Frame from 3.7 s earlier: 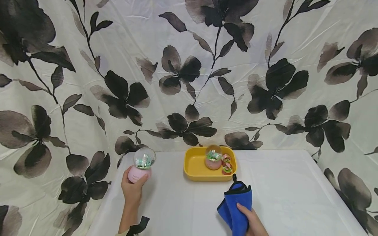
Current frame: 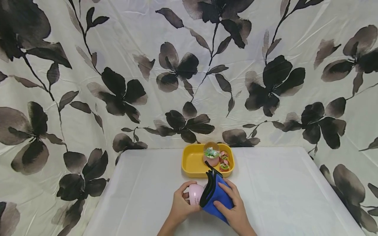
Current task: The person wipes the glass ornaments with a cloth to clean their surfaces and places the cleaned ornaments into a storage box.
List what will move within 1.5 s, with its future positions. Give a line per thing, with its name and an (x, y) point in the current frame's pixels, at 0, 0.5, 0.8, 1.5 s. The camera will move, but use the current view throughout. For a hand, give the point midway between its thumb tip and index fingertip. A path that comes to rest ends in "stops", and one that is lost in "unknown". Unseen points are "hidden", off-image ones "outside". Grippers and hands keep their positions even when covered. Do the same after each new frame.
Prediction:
blue cloth with black trim: (216, 195) (214, 200) (214, 203) (217, 192)

